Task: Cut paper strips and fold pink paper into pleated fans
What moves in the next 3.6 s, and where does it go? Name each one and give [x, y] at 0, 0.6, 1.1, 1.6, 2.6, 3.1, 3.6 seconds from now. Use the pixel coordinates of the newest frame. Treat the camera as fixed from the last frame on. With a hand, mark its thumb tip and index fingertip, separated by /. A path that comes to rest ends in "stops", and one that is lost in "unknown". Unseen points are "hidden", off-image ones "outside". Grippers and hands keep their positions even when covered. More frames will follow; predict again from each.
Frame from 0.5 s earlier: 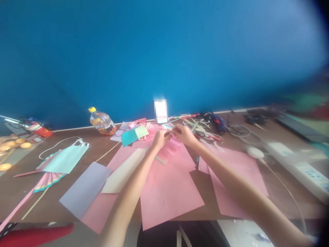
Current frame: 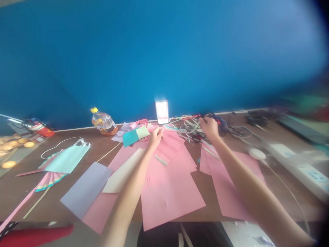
creased pink paper with pale green border: [169, 148] [169, 148] [169, 148] [169, 147] [169, 150] [178, 154] [179, 156]
left hand: [164, 130]/[165, 131] [163, 132]/[166, 131] [163, 131]/[165, 132] [166, 133]/[169, 131] [168, 136]/[170, 135] [170, 138]/[171, 140] [170, 139]/[172, 142]
right hand: [200, 119]/[200, 125] [192, 122]/[191, 125] [190, 124]/[189, 124] [192, 123]/[193, 125] [191, 125]/[190, 125] [192, 127]/[189, 127] [191, 128]/[191, 129]

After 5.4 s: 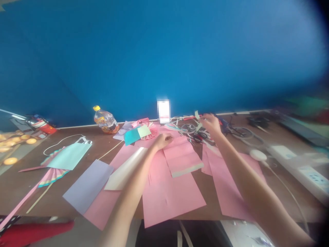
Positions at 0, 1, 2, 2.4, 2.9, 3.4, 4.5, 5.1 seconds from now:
creased pink paper with pale green border: [182, 156] [181, 153] [180, 154] [181, 156] [183, 161] [183, 162] [187, 168] [187, 168]
cream paper sheet: [125, 170] [125, 170] [125, 170] [125, 170] [125, 170] [125, 170] [136, 168] [147, 152]
pale green tape strip: [197, 117] [176, 126] [161, 126] [160, 124] [168, 128] hidden [203, 114] hidden
left hand: [173, 139]/[174, 140] [172, 134]/[173, 136] [166, 130]/[167, 132] [164, 129]/[166, 132] [172, 136]/[172, 136] [172, 136]/[172, 138] [146, 150]/[145, 145] [158, 131]/[156, 133]
right hand: [200, 120]/[199, 119] [179, 130]/[181, 130] [203, 119]/[204, 114] [178, 137]/[176, 137] [175, 137]/[174, 139] [177, 137]/[175, 139] [205, 117]/[205, 114] [193, 118]/[192, 120]

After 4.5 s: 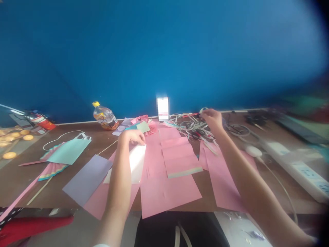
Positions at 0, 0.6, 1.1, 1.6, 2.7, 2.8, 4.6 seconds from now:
cream paper sheet: [135, 163] [146, 147] [163, 147] [159, 146] [173, 143] stops
left hand: [145, 145]/[145, 141] [157, 127]/[155, 129] unknown
right hand: [203, 114]/[204, 111] [192, 114]/[191, 117] [170, 134]/[171, 132] [200, 133]/[198, 131] [197, 127]/[193, 121] [198, 125]/[194, 120] [182, 128]/[181, 122]

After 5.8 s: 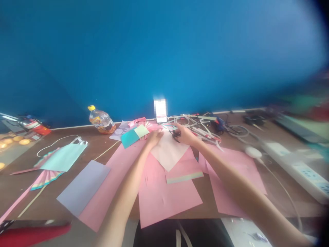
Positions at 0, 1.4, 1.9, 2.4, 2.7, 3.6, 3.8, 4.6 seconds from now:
cream paper sheet: [170, 149] [170, 142] [165, 138] [166, 139] [166, 139] [165, 139] [166, 139] [169, 142]
black-handled scissors: [175, 134] [188, 125] [187, 128] [187, 130] stops
left hand: [164, 132]/[162, 136] [160, 127]/[158, 133] [153, 126]/[153, 131] stops
right hand: [175, 137]/[171, 124] [190, 127]/[187, 125] [192, 133]/[187, 129] [190, 135]/[184, 133] [189, 134]/[184, 134] [193, 135]/[185, 133] [195, 136]/[185, 134] [188, 137]/[183, 137]

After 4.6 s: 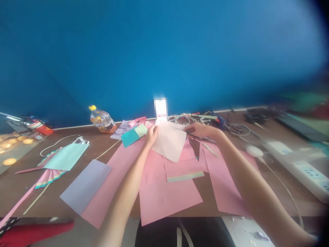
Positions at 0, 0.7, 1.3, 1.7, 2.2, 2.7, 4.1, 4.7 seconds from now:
cream paper sheet: [169, 141] [169, 141] [171, 144] [173, 147] [172, 149] [142, 122] [141, 127] [141, 127]
black-handled scissors: [186, 130] [185, 130] [184, 129] [181, 130] [181, 130] [185, 128] [178, 131] [177, 132]
cream paper strip: hidden hidden hidden [172, 128] [172, 128] [172, 128] [160, 124] [159, 125]
left hand: [158, 125]/[155, 131] [159, 126]/[156, 132] [163, 127]/[159, 133] [166, 129]/[162, 134] [168, 130]/[162, 135] [127, 121]/[129, 123] [163, 125]/[163, 128] [163, 126]/[162, 129]
right hand: [189, 136]/[183, 136] [190, 135]/[183, 135] [188, 135]/[181, 135] [184, 136]/[178, 136] [182, 134]/[178, 134] [189, 133]/[184, 128] [179, 134]/[176, 130] [176, 136]/[173, 133]

